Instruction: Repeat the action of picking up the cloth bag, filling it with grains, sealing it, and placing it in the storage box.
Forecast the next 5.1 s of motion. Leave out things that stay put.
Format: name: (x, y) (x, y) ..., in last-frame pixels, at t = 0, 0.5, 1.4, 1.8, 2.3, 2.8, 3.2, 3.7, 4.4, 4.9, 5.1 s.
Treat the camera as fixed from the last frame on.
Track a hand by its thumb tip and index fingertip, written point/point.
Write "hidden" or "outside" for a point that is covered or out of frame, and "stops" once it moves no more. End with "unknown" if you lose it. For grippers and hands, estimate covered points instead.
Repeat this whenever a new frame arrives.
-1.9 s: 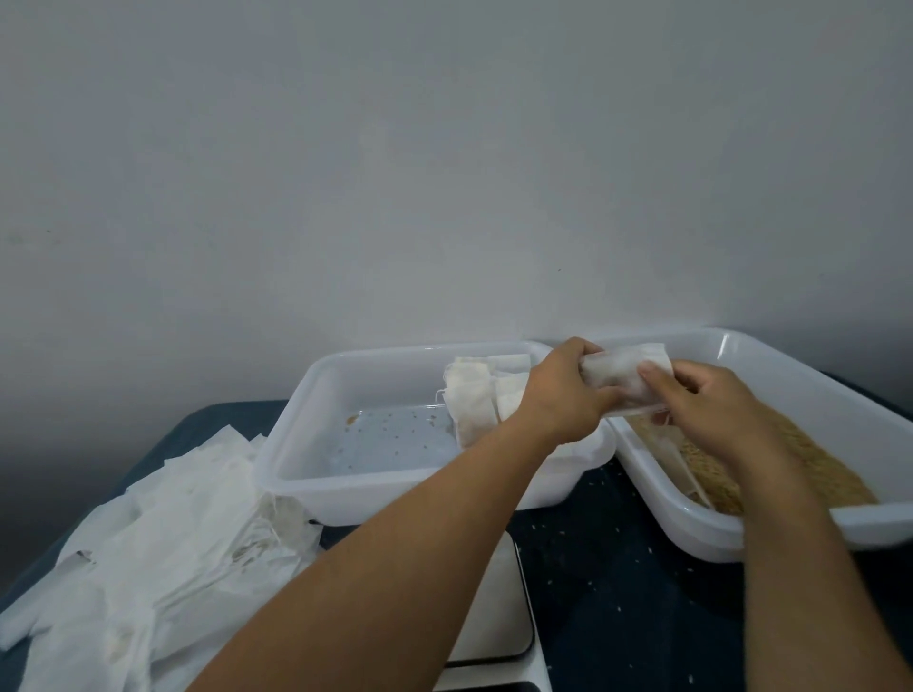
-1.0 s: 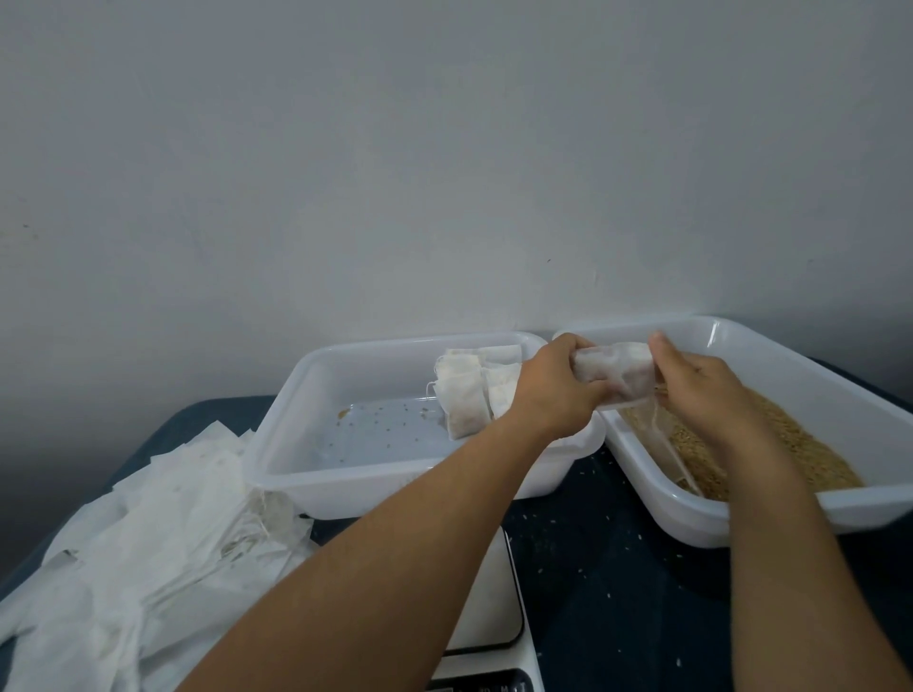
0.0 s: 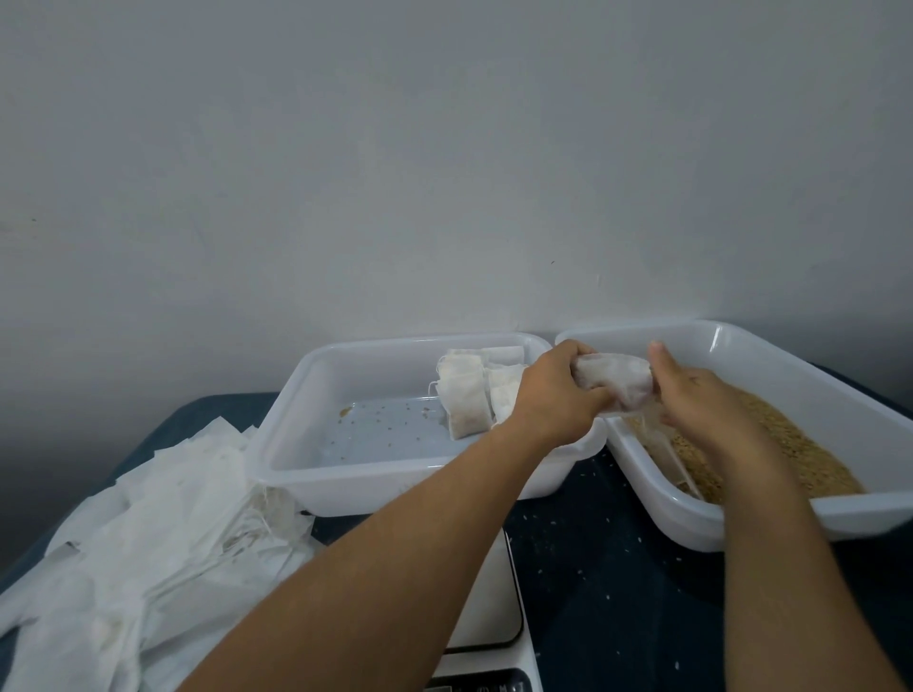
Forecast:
white cloth drawstring bag: (613, 378) (591, 367) (442, 462) (455, 504) (458, 554) (454, 554) (454, 554) (454, 554) (454, 558) (424, 508) (419, 517)
left hand: (609, 388)/(596, 361) (609, 384)/(582, 365) (473, 509)/(452, 464) (424, 512)/(422, 523) (428, 570)/(416, 534) (402, 518)/(392, 499) (362, 529)/(364, 525) (368, 527)/(369, 525) (383, 509)/(384, 510) (436, 562)/(429, 491) (445, 555)/(438, 519)
right hand: (653, 340)/(633, 389) (614, 332)/(610, 349) (454, 459)/(458, 482) (466, 494)/(457, 490) (464, 542)/(471, 540) (502, 490)/(505, 490) (516, 502)/(512, 512) (503, 493)/(501, 502) (437, 513)/(426, 508) (426, 505)/(413, 484) (411, 513)/(397, 487)

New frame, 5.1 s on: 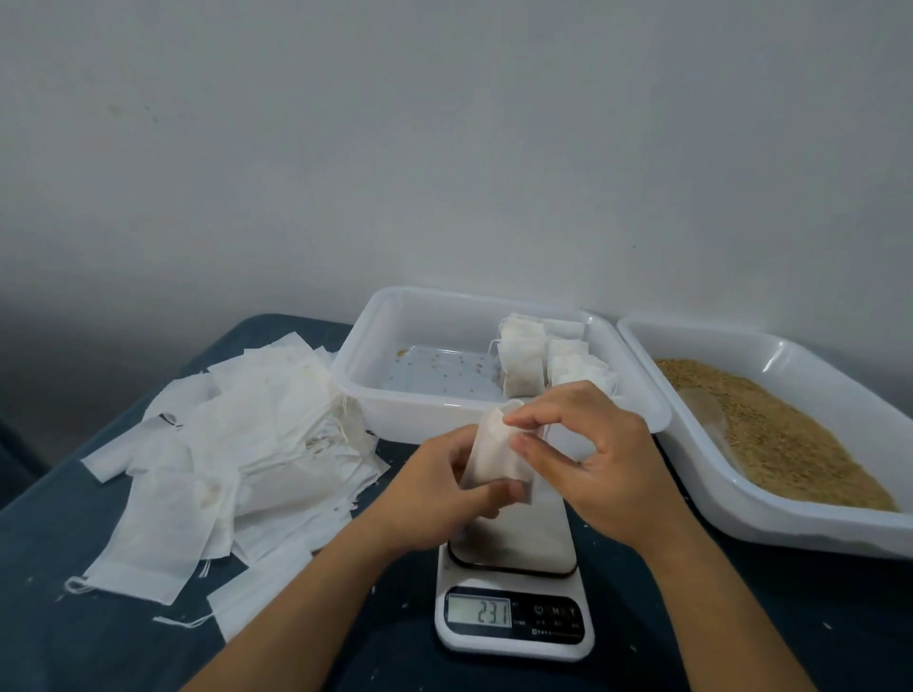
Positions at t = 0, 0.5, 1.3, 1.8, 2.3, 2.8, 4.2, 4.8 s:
white cloth drawstring bag: (498, 451) (506, 453) (492, 441) (485, 438) (465, 428) (458, 429) (463, 430) (466, 432)
clear plastic scoop: (708, 418) (706, 414) (712, 418) (717, 409) (633, 348) (561, 401) (548, 389) (553, 395)
left hand: (524, 487)/(518, 455) (510, 478)/(505, 451) (500, 468)/(488, 455) (494, 465)/(482, 456) (472, 447)/(458, 444) (459, 445)/(447, 459) (464, 444)/(453, 461) (466, 449)/(454, 463)
right hand: (514, 440)/(509, 413) (721, 441)/(729, 427) (723, 433)/(746, 461) (729, 421)/(731, 442) (688, 360)/(660, 371) (629, 393)/(611, 395) (617, 364)/(603, 372) (616, 382)/(611, 391)

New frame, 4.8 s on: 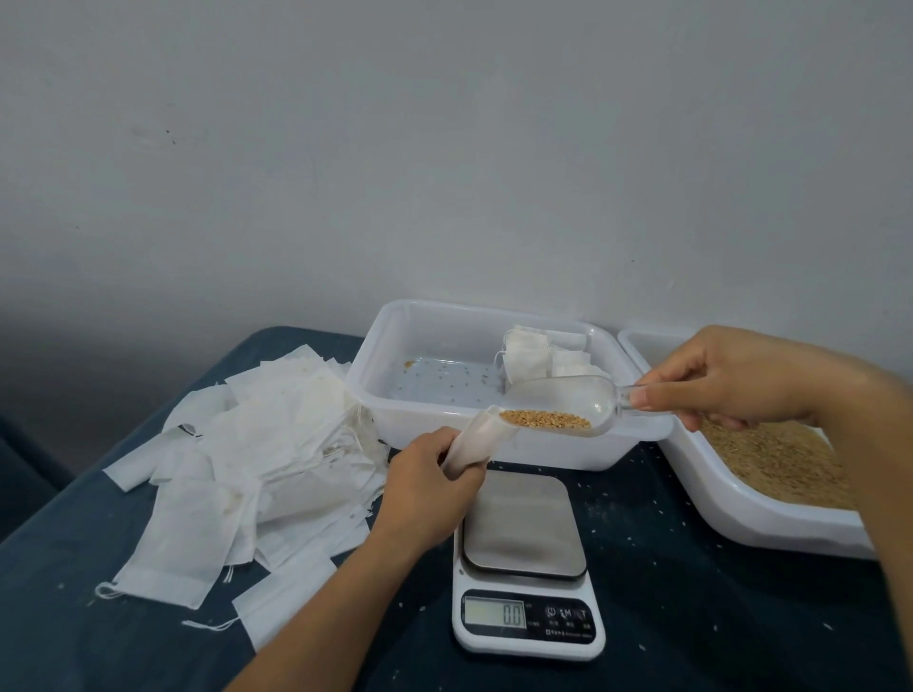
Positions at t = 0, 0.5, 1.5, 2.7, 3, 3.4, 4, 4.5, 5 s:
white cloth drawstring bag: (476, 441) (477, 439) (480, 442) (507, 474) (528, 496) (525, 509) (521, 507) (521, 507) (520, 498)
clear plastic scoop: (565, 405) (563, 400) (717, 427) (718, 438) stops
left hand: (478, 457)/(467, 471) (479, 455)/(468, 469) (489, 436)/(493, 432) (519, 467)/(524, 474) (506, 473)/(507, 467) (495, 477)/(491, 452) (450, 473)/(451, 465) stops
right hand: (624, 392)/(619, 401) (629, 381)/(618, 392) (727, 434)/(755, 457) (532, 471)/(534, 475) (547, 479)/(549, 483) (551, 483)/(552, 465) (576, 477)/(571, 486) (566, 459)/(553, 476) (536, 450)/(543, 455)

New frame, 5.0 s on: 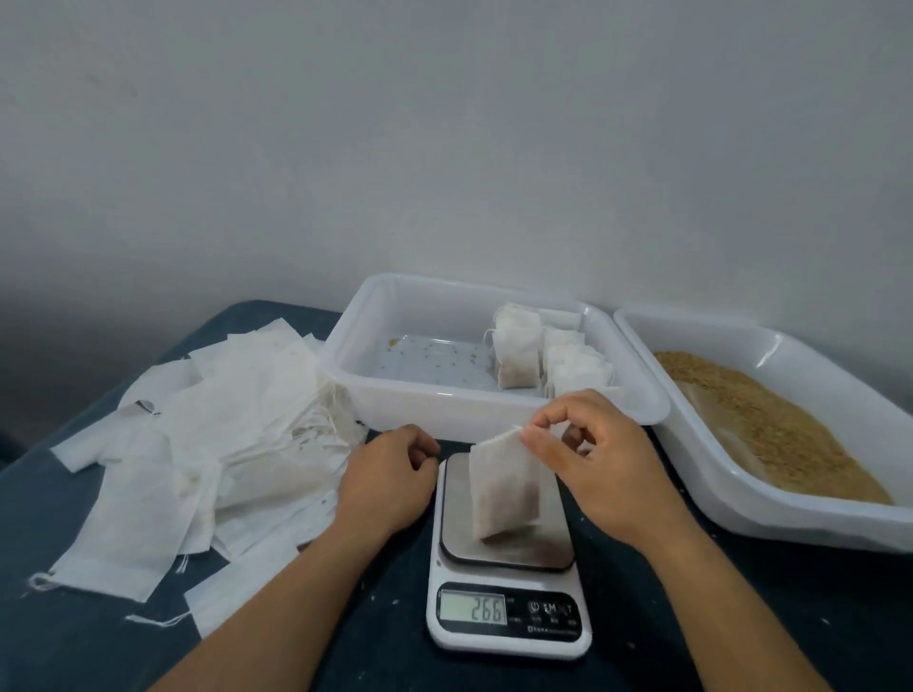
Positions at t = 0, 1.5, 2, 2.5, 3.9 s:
white cloth drawstring bag: (504, 484) (522, 358) stops
white cloth drawstring bag: hidden (269, 478) (253, 494) (440, 407) (502, 426)
right hand: (523, 432)/(529, 437) (296, 366)/(295, 353) (265, 461)/(261, 467) (468, 389)/(462, 395) (499, 431)/(506, 425)

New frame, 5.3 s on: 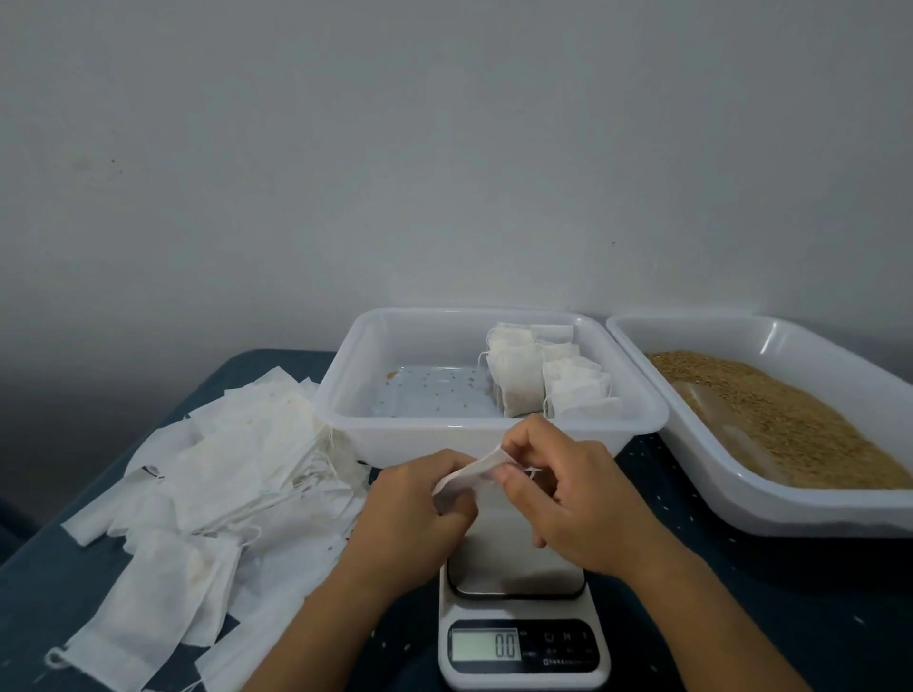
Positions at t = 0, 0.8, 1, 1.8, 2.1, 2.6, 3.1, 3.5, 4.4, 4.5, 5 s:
white cloth drawstring bag: (474, 475) (508, 494) (503, 486) (483, 469) (488, 468) (498, 468) (510, 474) (500, 467) (427, 453) (424, 454) (439, 469)
clear plastic scoop: (716, 422) (716, 422) (716, 422) (714, 410) (713, 405) (723, 423) (705, 401) (692, 377) (517, 428) (514, 432) (499, 445)
left hand: (467, 492)/(490, 481) (529, 552)/(563, 529) (529, 527)/(537, 513) (513, 500)/(518, 469) (518, 493)/(511, 477) (532, 494)/(532, 476) (539, 497)/(526, 481) (532, 485)/(522, 462) (455, 463)/(443, 453) (453, 461)/(441, 448) (461, 476)/(443, 470)
right hand: (494, 467)/(507, 475) (503, 497)/(484, 497) (506, 488)/(515, 516) (546, 392)/(534, 393) (712, 405)/(739, 411) (738, 418)/(776, 439) (699, 396)/(730, 417) (706, 374)/(732, 401) (601, 427)/(594, 410) (610, 428)/(592, 405) (593, 428)/(566, 399)

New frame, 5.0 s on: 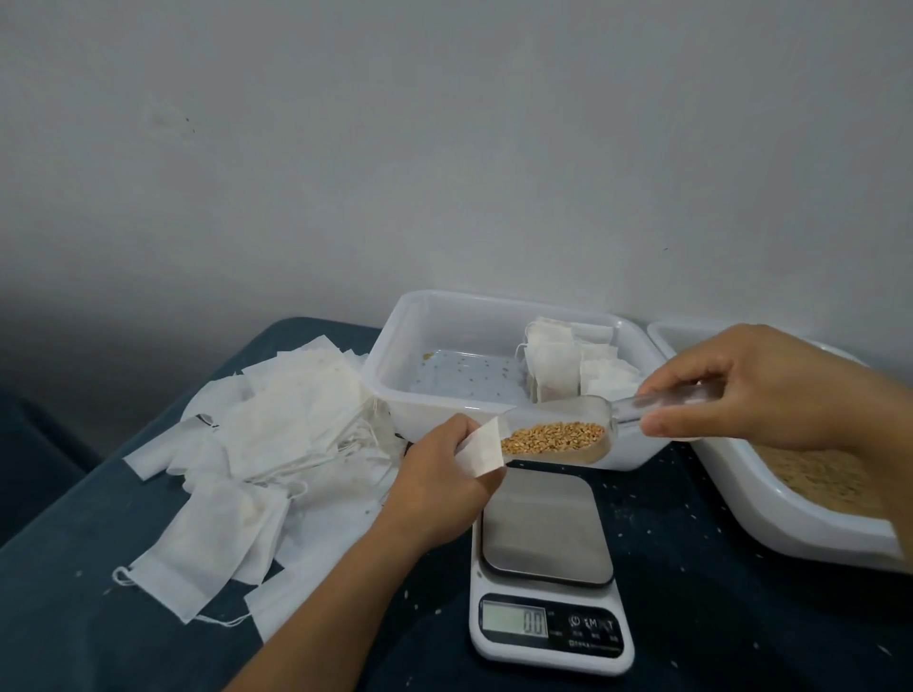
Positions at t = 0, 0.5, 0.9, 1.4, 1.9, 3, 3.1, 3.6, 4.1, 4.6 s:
white cloth drawstring bag: (482, 449) (485, 454) (487, 454) (486, 453) (473, 442) (534, 462) (545, 458) (534, 465) (546, 494) (551, 506)
clear plastic scoop: (561, 431) (562, 430) (565, 430) (570, 426) (574, 438) (553, 335) (549, 338) (545, 360) (544, 379) (542, 396)
left hand: (501, 459)/(485, 451) (509, 465)/(494, 455) (512, 465)/(499, 452) (507, 464)/(496, 451) (506, 447)/(493, 439) (547, 459)/(558, 444) (542, 444)/(553, 454) (533, 443)/(542, 453) (525, 475)/(532, 467) (524, 483)/(528, 448)
right hand: (657, 426)/(627, 396) (638, 420)/(629, 399) (639, 418)/(634, 400) (655, 416)/(639, 397) (666, 447)/(650, 427) (557, 438)/(595, 449) (560, 433)/(597, 444) (548, 457)/(589, 463) (561, 470)/(592, 478) (566, 475)/(594, 474)

